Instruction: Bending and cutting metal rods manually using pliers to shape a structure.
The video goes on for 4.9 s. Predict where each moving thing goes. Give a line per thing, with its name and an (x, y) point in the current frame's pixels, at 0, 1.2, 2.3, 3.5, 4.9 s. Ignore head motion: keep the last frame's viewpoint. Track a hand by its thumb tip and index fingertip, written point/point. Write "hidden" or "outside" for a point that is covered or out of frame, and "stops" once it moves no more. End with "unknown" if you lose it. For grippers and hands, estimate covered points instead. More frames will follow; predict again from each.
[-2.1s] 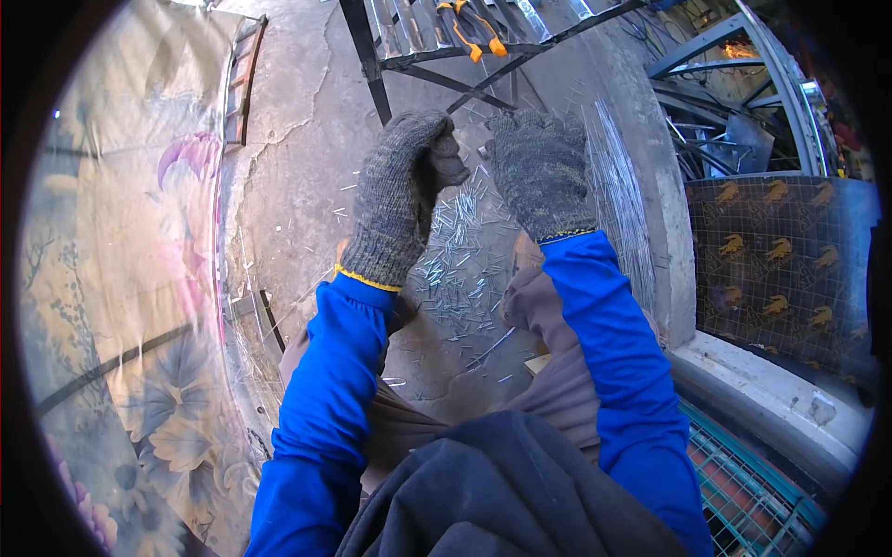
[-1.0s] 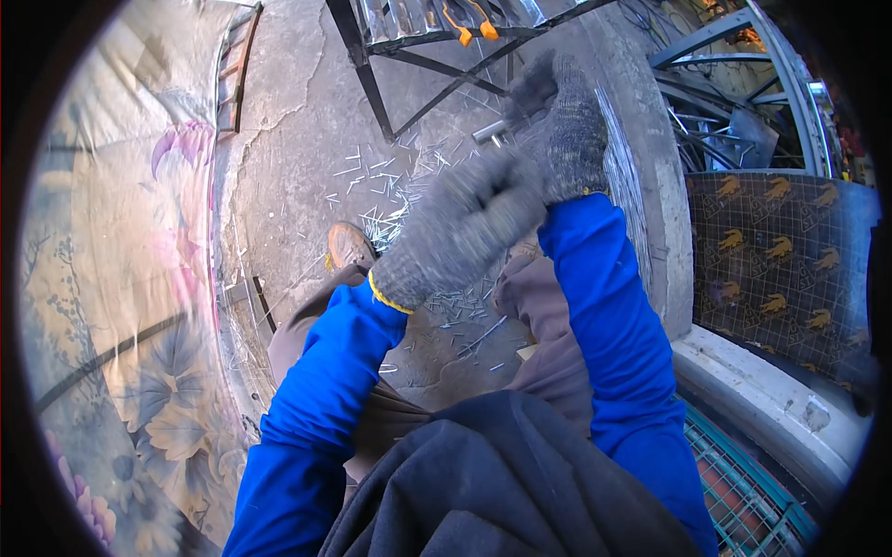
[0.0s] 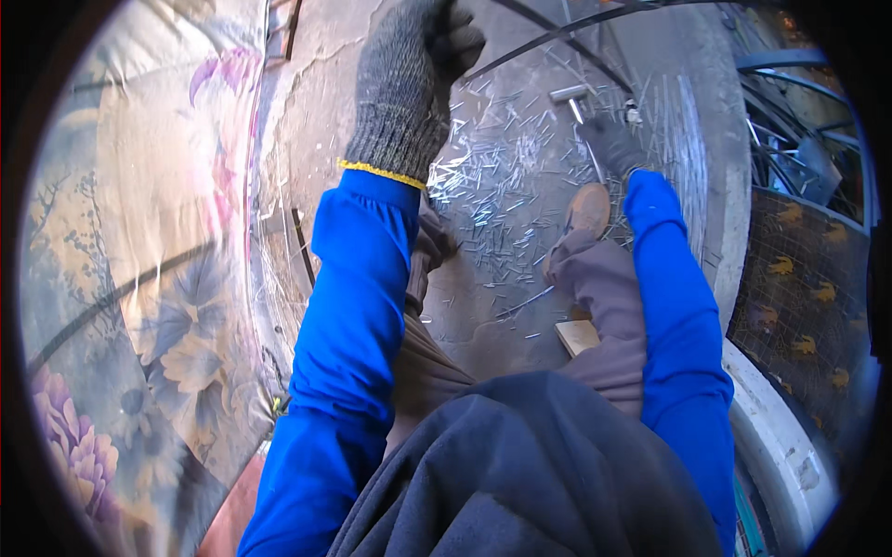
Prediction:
thin silver metal rod: hidden (501, 60) (470, 80) (511, 108) (545, 127)
left hand: outside (412, 3)/(428, 14) outside/(257, 25) unknown
right hand: (583, 123)/(583, 125) (591, 148)/(578, 132) (541, 145)/(547, 149) (532, 157)/(523, 157) (530, 149)/(515, 156)

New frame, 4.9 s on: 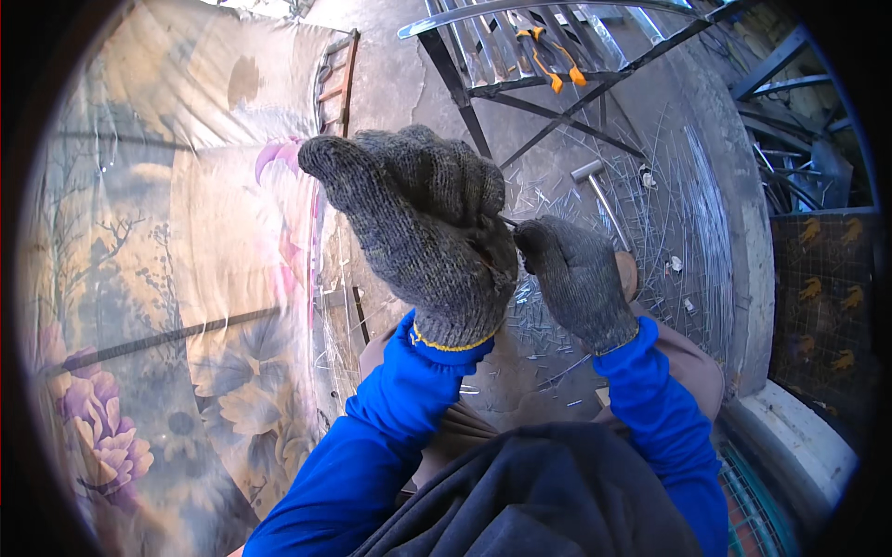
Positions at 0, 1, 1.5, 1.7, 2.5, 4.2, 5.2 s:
thin silver metal rod: (507, 221) (507, 128) (481, 227) (492, 221) (474, 246) (451, 234) (488, 172)
left hand: (310, 150)/(410, 201) (357, 126)/(376, 124) (420, 126)/(439, 125) (432, 124)/(451, 123) (477, 119)/(482, 117) (450, 106)/(459, 100) (388, 109)/(387, 117)
right hand: (519, 234)/(515, 240) (655, 189)/(627, 147) (509, 360)/(493, 307) (526, 363)/(518, 321) (456, 395)/(424, 369) (425, 434)/(415, 407) (554, 270)/(554, 224)

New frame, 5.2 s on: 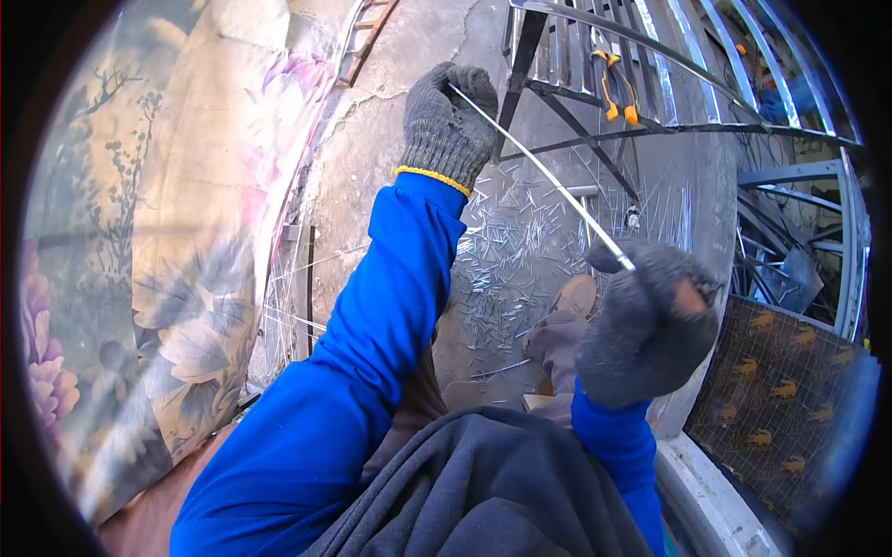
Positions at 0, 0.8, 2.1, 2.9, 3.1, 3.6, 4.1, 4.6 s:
thin silver metal rod: (546, 173) (563, 99) (527, 167) (603, 149) (621, 153) (533, 198) (483, 235) (496, 236)
left hand: (448, 64)/(447, 72) (422, 37)/(425, 26) (441, 57)/(454, 57) (462, 65)/(476, 67) (477, 72)/(499, 70) (458, 66)/(467, 70) (483, 81)/(484, 81) (526, 103)/(534, 110)
right hand: (602, 293)/(613, 253) (706, 190)/(693, 178) (572, 308)/(568, 256) (747, 281)/(739, 222) (764, 283)/(759, 228) (614, 333)/(595, 266) (486, 390)/(471, 336) (447, 416)/(438, 396)

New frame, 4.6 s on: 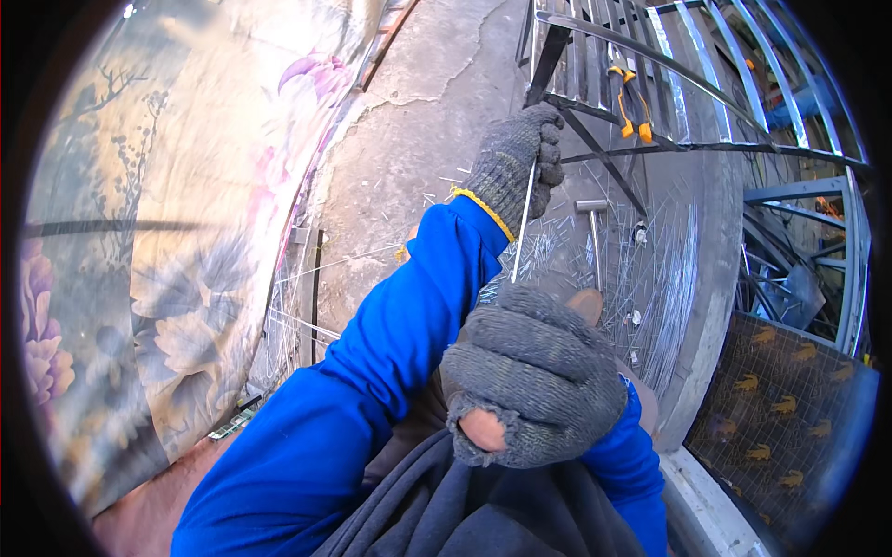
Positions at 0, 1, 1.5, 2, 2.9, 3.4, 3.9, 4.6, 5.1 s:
thin silver metal rod: (521, 244) (525, 263) (528, 268) (557, 182) (529, 195) (536, 194) (533, 191) (573, 207) (564, 207)
left hand: (548, 115)/(556, 122) (571, 134)/(575, 143) (563, 131)/(571, 140) (457, 63)/(460, 74) (461, 21)/(484, 41) (465, 23)/(488, 43) (444, 19)/(470, 40) (534, 53)/(555, 104) (513, 58)/(520, 106)
right hand: (470, 424)/(464, 404) (462, 439)/(451, 424) (457, 423)/(452, 410) (601, 301)/(622, 270) (539, 245)/(522, 250) (552, 248)/(538, 242) (546, 242)/(533, 235) (574, 222)/(555, 243) (564, 227)/(558, 226)

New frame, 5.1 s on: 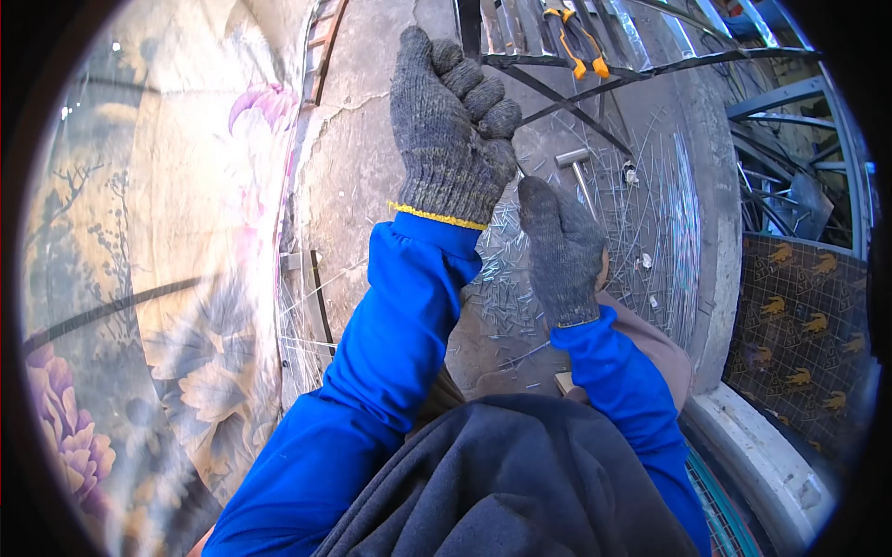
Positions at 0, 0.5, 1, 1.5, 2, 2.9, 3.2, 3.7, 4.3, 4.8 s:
thin silver metal rod: (520, 168) (531, 108) (547, 116) (552, 112) (556, 107) (511, 110) (495, 112) (474, 121) (446, 135) (485, 165)
left hand: (417, 33)/(437, 78) (472, 30)/(517, 55) (499, 49)/(532, 86) (497, 56)/(530, 91) (516, 55)/(558, 79) (538, 80)/(572, 113) (422, 29)/(459, 54) (401, 43)/(423, 63) (325, 23)/(360, 33) (370, 35)/(405, 44)
right hand: (529, 189)/(526, 189) (558, 154)/(543, 160) (563, 155)/(556, 164) (565, 156)/(566, 146) (578, 141)/(572, 149) (574, 150)/(580, 132) (539, 188)/(532, 176) (502, 210)/(496, 196) (506, 204)/(487, 212) (503, 197)/(495, 197)

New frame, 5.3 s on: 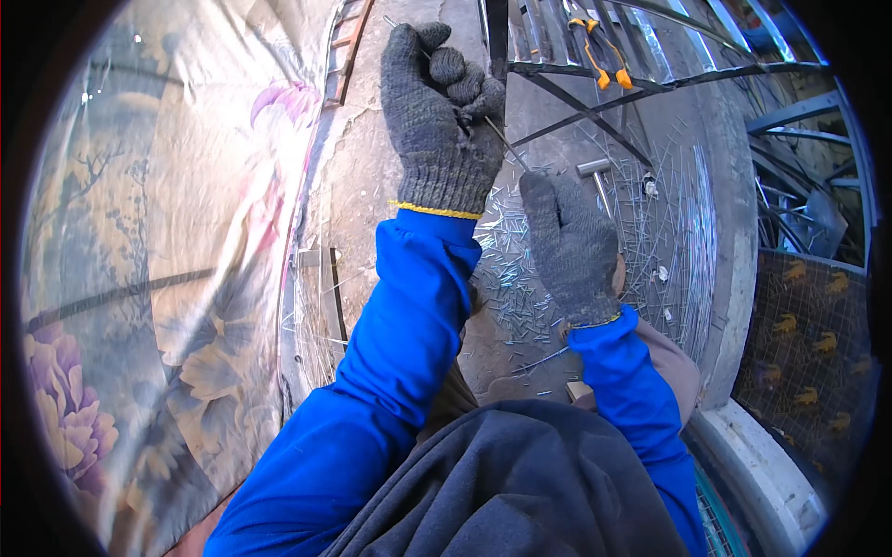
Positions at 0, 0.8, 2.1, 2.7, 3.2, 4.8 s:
thin silver metal rod: (495, 131) (511, 127) (475, 156) (479, 150) (479, 158) (463, 145)
left hand: (393, 33)/(433, 37) (369, 37)/(421, 45) (356, 34)/(386, 48) (341, 36)/(377, 52) (347, 40)/(380, 58) (331, 62)/(349, 67)
right hand: (532, 188)/(536, 198) (551, 176)/(555, 190) (520, 209)/(510, 236) (525, 206)/(525, 217) (524, 212)/(527, 226) (520, 194)/(533, 210)

